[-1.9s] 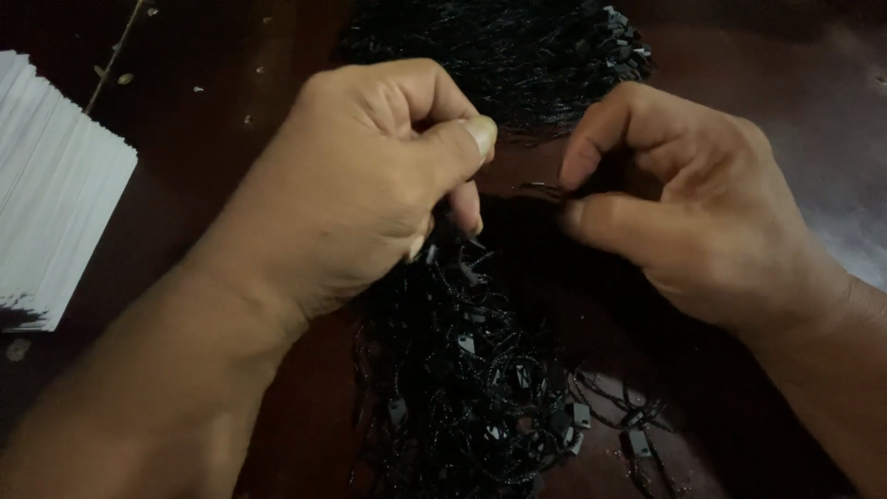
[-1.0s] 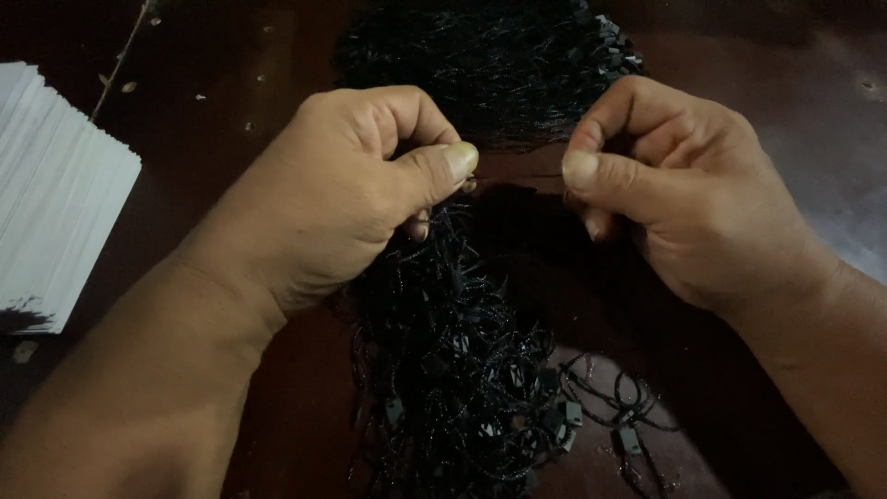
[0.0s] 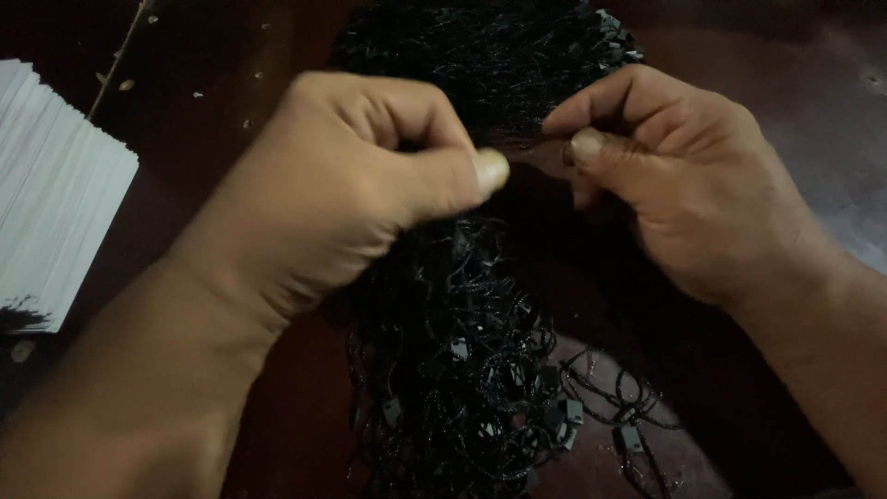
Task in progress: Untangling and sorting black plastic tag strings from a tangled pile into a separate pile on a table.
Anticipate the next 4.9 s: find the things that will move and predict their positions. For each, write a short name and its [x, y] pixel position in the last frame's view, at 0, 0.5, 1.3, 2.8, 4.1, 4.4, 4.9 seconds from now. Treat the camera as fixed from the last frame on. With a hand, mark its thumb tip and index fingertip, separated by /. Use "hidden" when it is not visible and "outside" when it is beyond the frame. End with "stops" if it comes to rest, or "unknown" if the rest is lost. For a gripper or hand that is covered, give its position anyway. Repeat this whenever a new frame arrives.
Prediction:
black tag string: [534, 157] [493, 186] [514, 95] [482, 135] hidden hidden hidden
left hand: [509, 168]/[468, 202] [413, 141]/[435, 137] [345, 132]/[384, 117] [336, 125]/[333, 153] [407, 181]/[385, 203] [397, 174]/[386, 202] [389, 111]/[367, 149]
right hand: [569, 144]/[551, 130] [529, 193]/[524, 187] [681, 66]/[664, 74] [622, 121]/[623, 139] [505, 254]/[488, 216] [510, 237]/[500, 216] [502, 252]/[499, 241]

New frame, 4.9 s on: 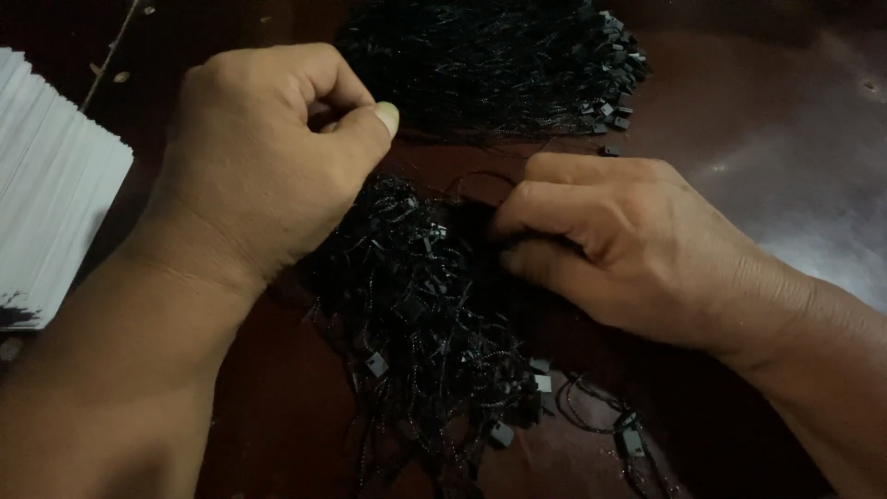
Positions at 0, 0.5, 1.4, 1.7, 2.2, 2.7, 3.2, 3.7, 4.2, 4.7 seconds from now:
black tag string: [492, 247] [566, 163] [537, 182] [548, 161] [573, 145] [543, 119] [539, 133] [498, 116] [486, 135] [491, 110]
left hand: [392, 107]/[368, 146] [577, 180]/[592, 141] [469, 121]/[452, 163] [536, 148]/[536, 137] [596, 191]/[601, 168] [419, 125]/[399, 174] [403, 145]/[413, 178] [345, 108]/[342, 136] [357, 129]/[352, 152] [350, 96]/[343, 123]
right hand: [505, 253]/[502, 241] [574, 159]/[551, 148] [565, 172]/[559, 173] [553, 186]/[541, 154] [578, 118]/[585, 90] [689, 81]/[690, 83] [673, 108]/[658, 108] [656, 119]/[635, 122] [630, 126]/[615, 140] [647, 97]/[632, 104]

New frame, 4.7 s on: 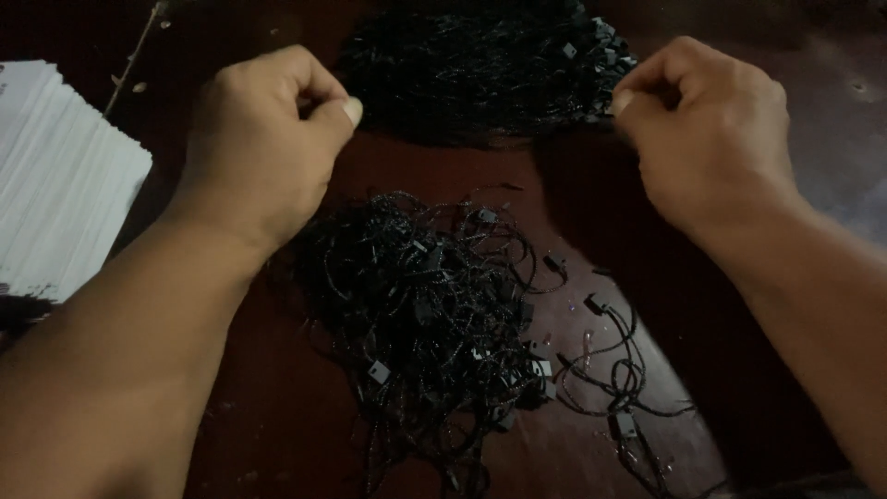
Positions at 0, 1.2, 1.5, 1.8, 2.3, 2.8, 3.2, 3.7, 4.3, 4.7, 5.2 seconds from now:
black tag string: hidden hidden [531, 213] [532, 213] [532, 127] [521, 69] [484, 127] [487, 127] hidden hidden hidden
left hand: [352, 102]/[346, 128] [347, 111]/[332, 136] [346, 113]/[332, 138] [347, 111]/[335, 139] [451, 23]/[428, 65] [425, 69]/[439, 99] [357, 122]/[344, 144] [364, 121]/[359, 139] [326, 120]/[337, 142] [329, 119]/[338, 139] [321, 82]/[342, 101]
right hand: [633, 99]/[620, 106] [522, 232]/[527, 208] [545, 213]/[545, 212] [549, 217]/[554, 211] [555, 148]/[547, 125] [633, 88]/[636, 74] [628, 122]/[617, 128] [611, 113]/[626, 123] [501, 258]/[492, 229] [512, 236]/[517, 237] [510, 264]/[518, 255]

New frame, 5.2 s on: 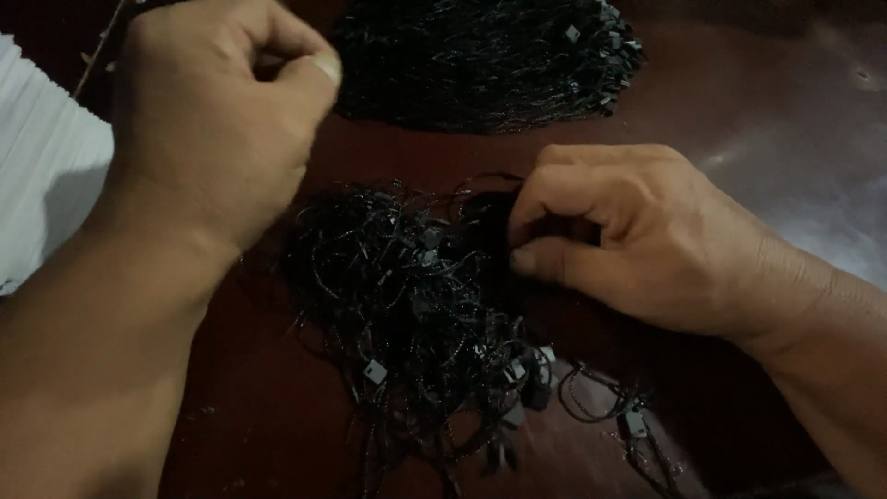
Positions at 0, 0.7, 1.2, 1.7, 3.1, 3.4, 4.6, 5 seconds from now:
tangled pile of black tag strings: [406, 298] [406, 298] [406, 298] [435, 325] [401, 301] stops
black tag string: [507, 252] [502, 232] [508, 207] [530, 154] [523, 89] [516, 126] [492, 119] [490, 113]
left hand: [311, 61]/[335, 82] [433, 112]/[427, 132] [470, 188]/[455, 203] [470, 179]/[450, 205] [456, 89]/[475, 90] [379, 144]/[403, 169] [349, 111]/[351, 135] [359, 103]/[354, 119]
right hand: [513, 257]/[522, 248] [520, 230]/[533, 218] [524, 217]/[543, 213] [587, 129]/[542, 129] [576, 139]/[551, 166] [670, 106]/[630, 123] [629, 118]/[628, 124] [617, 103]/[626, 103]

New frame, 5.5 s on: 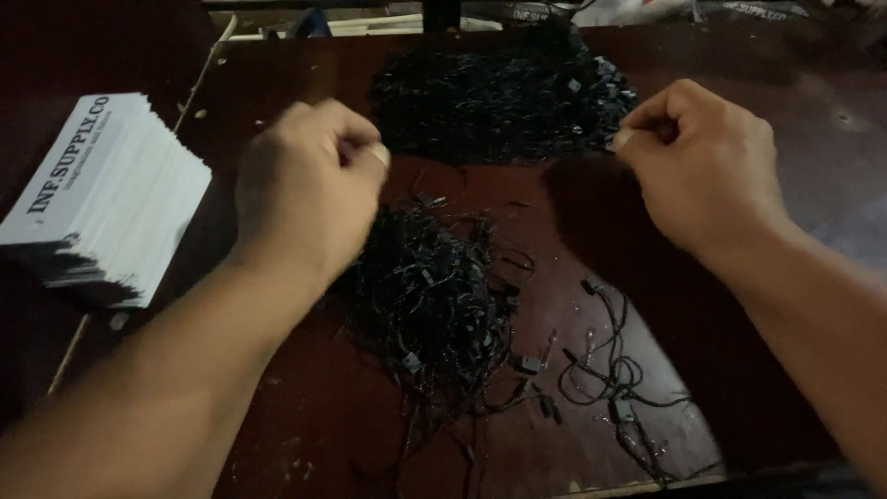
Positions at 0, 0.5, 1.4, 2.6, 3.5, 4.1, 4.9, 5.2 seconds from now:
tangled pile of black tag strings: [423, 302] [439, 314] [454, 283] [461, 263] [468, 289] [472, 308] [435, 306] [433, 302]
black tag string: hidden hidden hidden hidden [562, 223] [556, 225] [593, 188] [614, 200]
left hand: [373, 148]/[376, 146] [400, 202]/[409, 227] [450, 297]/[459, 242] [459, 273]/[457, 234] [548, 272]/[557, 215] [509, 220]/[503, 263] [513, 244]/[527, 244] [554, 219]/[503, 193]
right hand: [625, 135]/[625, 135] [523, 239]/[511, 216] [520, 274]/[509, 237] [529, 274]/[537, 245] [592, 232]/[581, 230] [589, 231]/[606, 222] [645, 139]/[601, 146] [657, 128]/[668, 133]

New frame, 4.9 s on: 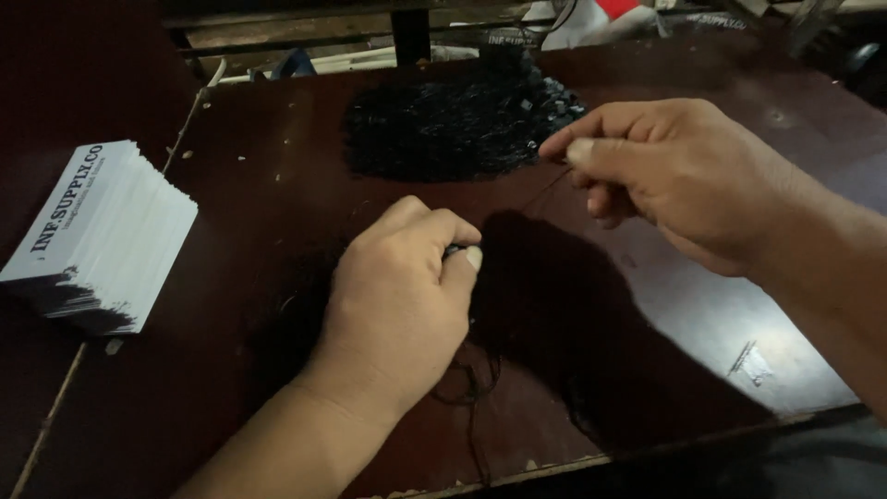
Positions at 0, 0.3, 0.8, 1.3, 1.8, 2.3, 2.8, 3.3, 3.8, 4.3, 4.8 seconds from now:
black tag string: [538, 197] [551, 206] [548, 147] [453, 169] [454, 163] hidden hidden hidden hidden hidden hidden
black tag string: hidden hidden hidden [557, 322] [557, 322] [554, 301] [551, 282] [566, 244] [562, 138] [519, 173] [493, 200]
left hand: [468, 251]/[482, 250] [497, 226]/[452, 206] [435, 180]/[459, 226] [335, 162]/[344, 192] [351, 156]/[354, 179] [425, 238]/[401, 232] [414, 251]/[395, 248] [404, 236]/[392, 225] [538, 178]/[524, 201] [386, 212]/[383, 236] [370, 206]/[360, 227]
right hand: [575, 151]/[542, 160] [579, 142]/[588, 145] [671, 114]/[654, 117] [563, 173]/[562, 181] [544, 153]/[568, 155] [538, 253]/[516, 242] [558, 283]/[561, 259] [595, 219]/[574, 228] [597, 100]/[609, 101] [659, 137]/[657, 116] [608, 178]/[603, 184]

